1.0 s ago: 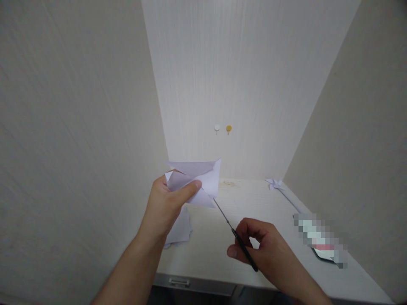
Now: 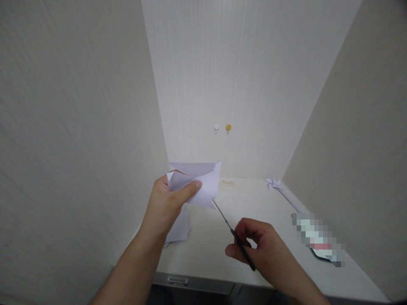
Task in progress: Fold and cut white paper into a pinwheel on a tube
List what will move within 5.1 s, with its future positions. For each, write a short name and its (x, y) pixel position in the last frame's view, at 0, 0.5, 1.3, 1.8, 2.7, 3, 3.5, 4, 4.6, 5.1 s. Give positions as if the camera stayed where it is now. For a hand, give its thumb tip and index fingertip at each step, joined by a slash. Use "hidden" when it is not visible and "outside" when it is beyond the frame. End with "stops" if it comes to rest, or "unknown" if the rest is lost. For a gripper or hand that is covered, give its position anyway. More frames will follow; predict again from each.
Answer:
white paper sheet: (196, 180) (212, 204) (217, 220) (214, 198) (201, 189) (201, 192) (201, 191) (201, 191) (220, 218) (227, 225)
black-handled scissors: (234, 234) (267, 197) (258, 206) (260, 198) (249, 240) (249, 240) (247, 236) (247, 235) (262, 198) (266, 205)
left hand: (201, 182)/(197, 175) (212, 204)/(212, 206) (212, 218)/(215, 222) (222, 201)/(221, 196) (205, 186)/(200, 171) (205, 189)/(200, 173) (206, 188)/(200, 175) (208, 188)/(204, 178) (224, 219)/(223, 222) (227, 225)/(231, 229)
right hand: (224, 249)/(240, 249) (245, 208)/(249, 203) (239, 216)/(250, 212) (238, 202)/(250, 203) (239, 255)/(249, 250) (239, 256)/(252, 251) (237, 252)/(253, 251) (236, 250)/(251, 250) (240, 206)/(250, 203) (244, 216)/(254, 209)

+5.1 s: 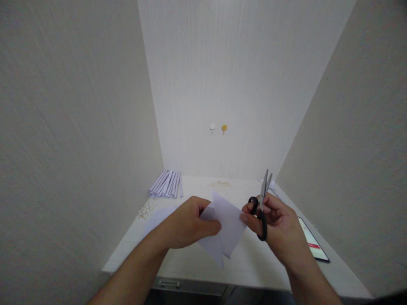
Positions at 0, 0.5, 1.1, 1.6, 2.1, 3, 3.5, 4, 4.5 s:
white paper sheet: (222, 227) (216, 202) (203, 194) (195, 189) (194, 188) (196, 189) (194, 189) (195, 189) (218, 221)
black-handled scissors: (261, 206) (262, 208) (252, 216) (239, 239) (237, 236) (237, 235) (236, 235) (240, 238) (263, 210)
left hand: (222, 227)/(226, 231) (211, 198)/(212, 192) (210, 193)/(207, 186) (203, 187)/(197, 172) (203, 187)/(198, 172) (204, 187)/(201, 177) (204, 189)/(200, 175) (201, 188)/(200, 184) (219, 226)/(223, 227)
right hand: (239, 217)/(249, 210) (239, 208)/(249, 209) (232, 221)/(243, 224) (222, 252)/(237, 250) (221, 248)/(237, 249) (222, 246)/(241, 249) (223, 246)/(242, 249) (229, 249)/(245, 249) (238, 218)/(251, 215)

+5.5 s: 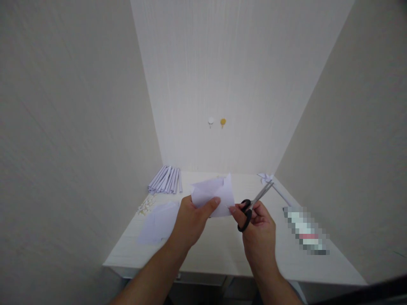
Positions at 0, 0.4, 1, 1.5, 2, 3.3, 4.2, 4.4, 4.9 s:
white paper sheet: (212, 197) (211, 192) (204, 183) (204, 184) (203, 185) (221, 218) (223, 215) (226, 209) (228, 214)
black-handled scissors: (252, 206) (248, 210) (242, 237) (241, 236) (240, 236) (259, 205) (259, 206) (267, 208) (254, 203)
left hand: (220, 197)/(218, 195) (216, 192)/(214, 190) (210, 185)/(211, 175) (209, 186)/(208, 178) (208, 185)/(208, 176) (217, 213)/(217, 209) (204, 198)/(214, 197) (229, 215)/(227, 203) (231, 222)/(234, 218)
right hand: (230, 205)/(241, 207) (231, 215)/(240, 219) (231, 253)/(247, 251) (230, 250)/(249, 250) (230, 251)/(252, 252) (239, 212)/(249, 207) (237, 208)/(249, 205) (240, 204)/(253, 203) (232, 213)/(246, 205)

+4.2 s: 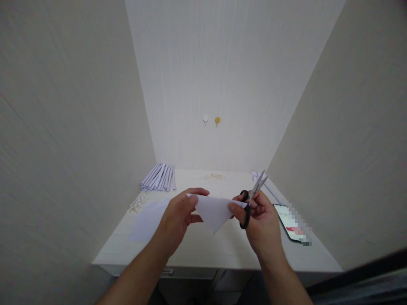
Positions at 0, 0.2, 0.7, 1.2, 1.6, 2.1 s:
white paper sheet: (215, 210) (218, 204) (220, 209) (221, 202) (223, 194) (212, 184)
black-handled scissors: (249, 202) (257, 203) (245, 198) (253, 199) (257, 198) (237, 227)
left hand: (197, 193)/(207, 193) (221, 209)/(220, 199) (223, 217)/(226, 213) (221, 197)/(219, 196) (222, 191)/(220, 197) (213, 181)/(207, 184)
right hand: (229, 203)/(240, 200) (232, 200)/(244, 199) (224, 208)/(237, 200) (230, 199)/(241, 197) (233, 196)/(245, 195) (220, 242)/(231, 238)

